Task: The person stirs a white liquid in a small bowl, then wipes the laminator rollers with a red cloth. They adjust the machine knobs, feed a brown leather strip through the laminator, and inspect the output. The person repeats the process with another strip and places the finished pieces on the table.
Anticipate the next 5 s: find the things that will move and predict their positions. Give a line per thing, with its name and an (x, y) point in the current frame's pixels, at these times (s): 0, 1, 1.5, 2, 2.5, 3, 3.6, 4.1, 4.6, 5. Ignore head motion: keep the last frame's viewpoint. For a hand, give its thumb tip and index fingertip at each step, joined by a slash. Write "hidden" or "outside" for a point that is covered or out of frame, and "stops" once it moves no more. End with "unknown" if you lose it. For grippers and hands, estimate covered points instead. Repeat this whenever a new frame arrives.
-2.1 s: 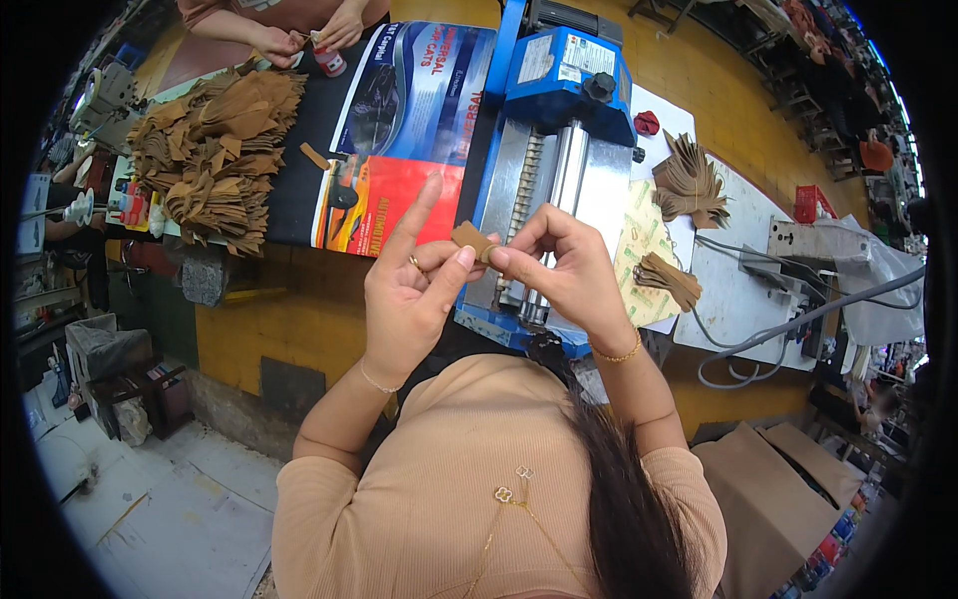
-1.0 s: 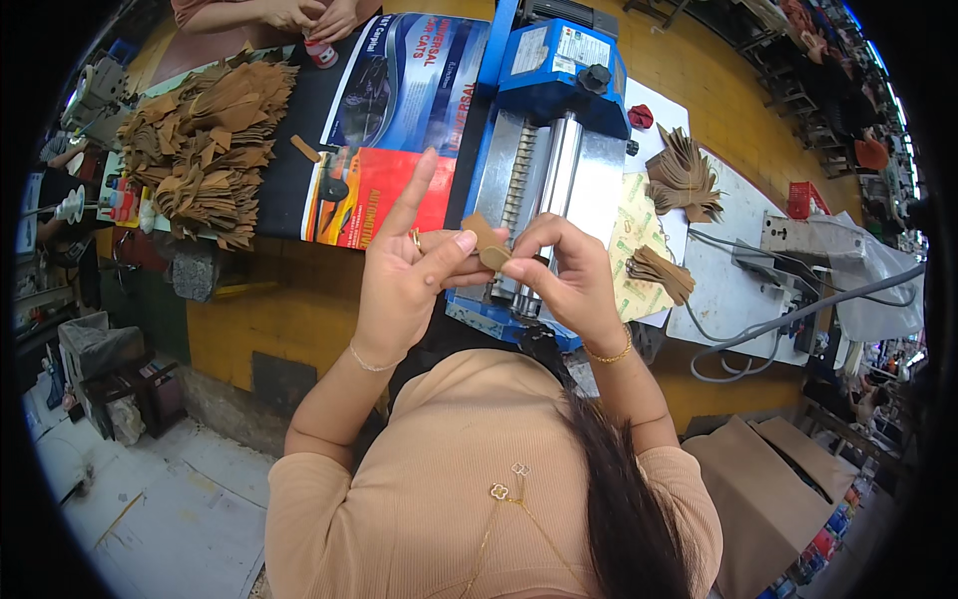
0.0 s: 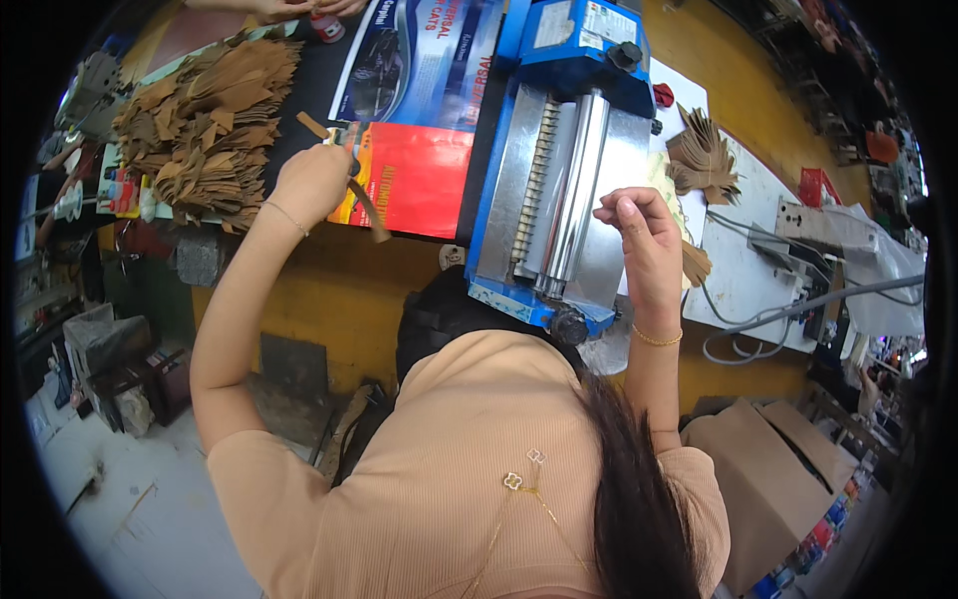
long brown leather strip: (361, 198) (405, 178) stops
black laminator adjustment knob: (567, 325) (567, 325) (567, 325) (569, 324) (568, 323) (578, 328) (602, 346) (596, 342) (602, 347) (581, 332)
left hand: (344, 178)/(339, 175) (355, 166)/(350, 161) (360, 160)/(335, 133) (509, 265)/(483, 217) (532, 280)/(520, 238) (526, 285)/(507, 250) (450, 359)/(447, 332) (435, 341)/(438, 316) (430, 335)/(438, 314) (435, 336)/(445, 318)
right hand: (624, 201)/(614, 198) (610, 301)/(613, 292) (567, 345)/(605, 296) (545, 331)/(578, 304) (549, 335)/(573, 298) (573, 349)/(592, 304) (593, 362)/(641, 343) (595, 358)/(644, 344) (611, 363)/(630, 374) (584, 372)/(622, 329)

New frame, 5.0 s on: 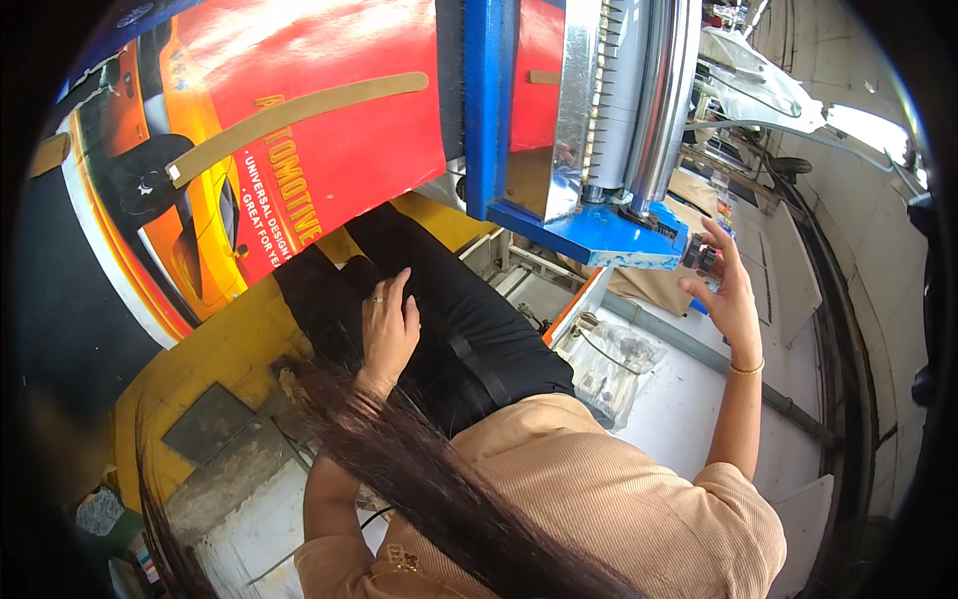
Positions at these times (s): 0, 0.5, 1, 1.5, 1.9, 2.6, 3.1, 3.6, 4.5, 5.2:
black laminator adjustment knob: (801, 23) (801, 23) (801, 23) (801, 23) (801, 23) outside outside outside stops
left hand: (407, 298)/(407, 270) (409, 295)/(407, 271) (410, 295)/(409, 275) (405, 299)/(401, 280) (396, 288)/(383, 263) (395, 288)/(379, 265) (390, 295)/(376, 276) stops
right hand: (684, 275)/(704, 229) (684, 258)/(692, 235) (695, 247)/(692, 238) (693, 245)/(693, 228) (764, 18)/(767, 7) outside outside outside outside outside

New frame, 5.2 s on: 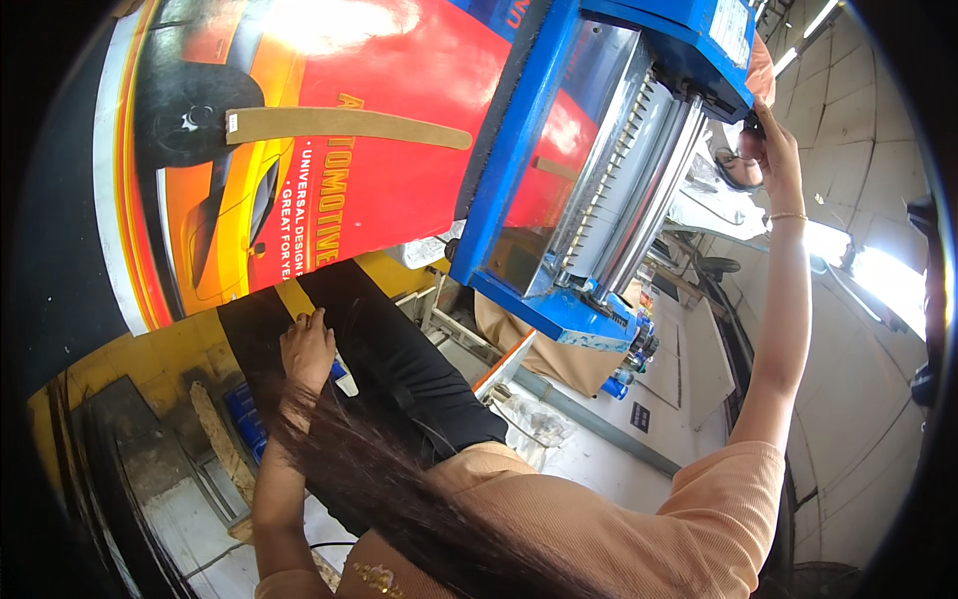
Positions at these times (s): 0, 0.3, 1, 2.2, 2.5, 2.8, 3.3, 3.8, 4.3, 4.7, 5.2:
black laminator adjustment knob: (645, 344) (645, 344) (645, 344) (630, 330) (630, 327) (634, 333) (639, 336) (640, 340) (636, 339) hidden hidden
left hand: (329, 331)/(318, 309) (327, 333)/(316, 312) (354, 342)/(336, 323) (476, 355)/(473, 323) (477, 356)/(475, 324) (465, 357)/(466, 325) (456, 360)/(456, 327) (509, 348)/(520, 310) (646, 305)/(662, 256) (633, 305)/(625, 261) (624, 304)/(622, 261)
right hand: (754, 99)/(744, 114) (756, 98)/(745, 108) (717, 232)/(732, 207) (608, 324)/(624, 303) (608, 326)/(623, 304) (608, 338)/(635, 307) (620, 340)/(641, 320) (621, 342)/(645, 328) (617, 351)/(638, 338) (615, 354)/(629, 339) (615, 356)/(630, 341)

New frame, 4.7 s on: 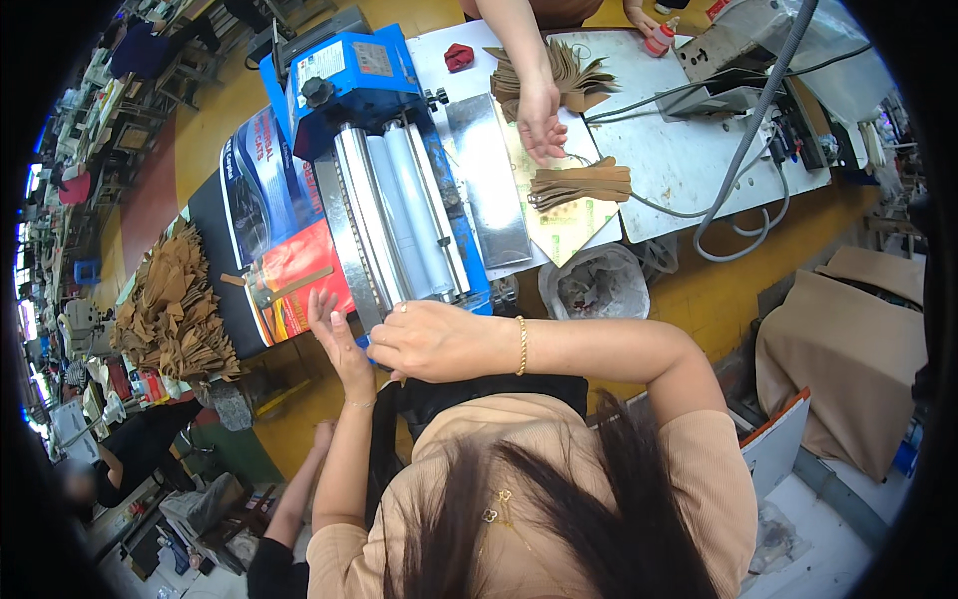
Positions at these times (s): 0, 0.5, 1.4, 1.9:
right hand: (402, 375)/(399, 354) (398, 375)/(394, 356) (567, 182)/(565, 178) (564, 180)/(566, 180)

